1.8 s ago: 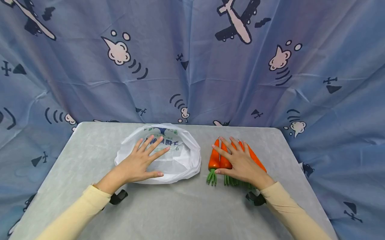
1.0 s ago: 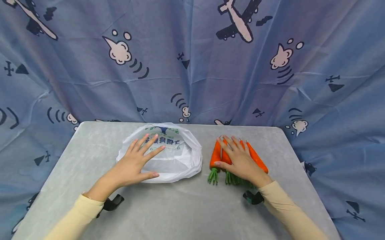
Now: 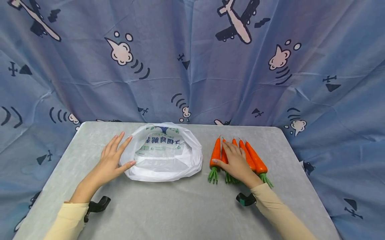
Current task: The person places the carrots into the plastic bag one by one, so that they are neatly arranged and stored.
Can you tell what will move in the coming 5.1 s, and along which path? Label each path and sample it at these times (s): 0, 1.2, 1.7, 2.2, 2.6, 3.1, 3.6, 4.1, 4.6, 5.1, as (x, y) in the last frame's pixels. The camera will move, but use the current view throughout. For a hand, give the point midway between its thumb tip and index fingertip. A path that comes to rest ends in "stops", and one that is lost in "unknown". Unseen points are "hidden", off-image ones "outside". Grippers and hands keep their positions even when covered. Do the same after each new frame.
orange carrot with green top: (215, 157) (215, 157) (215, 155) (214, 155) (214, 154) (213, 153) (214, 149) (214, 145) (212, 143) (207, 143)
right hand: (224, 151) (220, 152) (218, 152) (218, 152) (219, 152) (218, 152) (219, 148) (219, 143) (217, 141) (210, 140)

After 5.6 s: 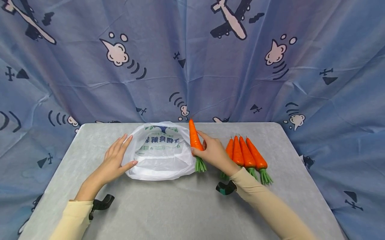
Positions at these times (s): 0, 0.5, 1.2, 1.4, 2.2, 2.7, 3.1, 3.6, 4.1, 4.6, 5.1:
orange carrot with green top: (196, 143) (187, 147) (174, 154) (171, 156) (165, 155) (160, 151) (155, 151) (151, 150) (148, 150) (146, 150) (144, 150)
right hand: (200, 140) (191, 143) (179, 152) (176, 152) (170, 151) (165, 147) (160, 146) (157, 145) (155, 145) stops

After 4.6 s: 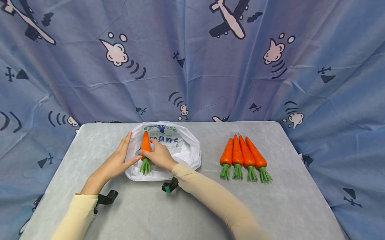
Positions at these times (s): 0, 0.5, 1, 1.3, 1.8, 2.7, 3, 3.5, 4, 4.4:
right hand: (152, 144) (152, 145) (149, 149) (149, 149) (149, 149) (152, 147) (152, 145) (159, 143) (171, 137) (183, 135)

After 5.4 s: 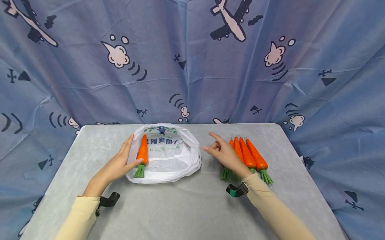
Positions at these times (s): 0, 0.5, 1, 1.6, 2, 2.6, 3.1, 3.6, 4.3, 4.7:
orange carrot with green top: (228, 157) (228, 157) (228, 157) (226, 157) (224, 156) (221, 155) (218, 154) (216, 153) stops
right hand: (212, 140) (223, 142) (234, 146) (235, 148) (232, 149) (229, 150) (224, 151) (222, 150) stops

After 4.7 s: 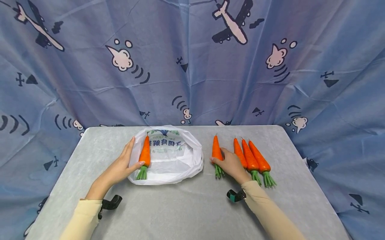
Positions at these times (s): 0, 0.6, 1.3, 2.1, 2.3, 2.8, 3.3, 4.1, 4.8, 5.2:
orange carrot with green top: (217, 153) (217, 153) (218, 151) (217, 149) (215, 149) (210, 149) (206, 150) (196, 153) (187, 155) (183, 155)
right hand: (223, 152) (222, 152) (224, 150) (222, 147) (220, 147) (216, 148) (211, 149) (201, 152) (191, 154) (186, 154)

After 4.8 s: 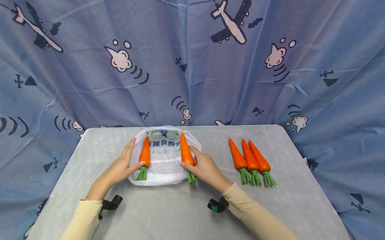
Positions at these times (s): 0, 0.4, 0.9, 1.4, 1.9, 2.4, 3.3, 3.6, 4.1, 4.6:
orange carrot with green top: (187, 155) (182, 155) (176, 156) (170, 157) (166, 157) (161, 155) (157, 152) stops
right hand: (191, 154) (186, 154) (180, 156) (175, 157) (170, 155) (166, 153) (163, 150) (161, 149) (161, 151) (161, 153)

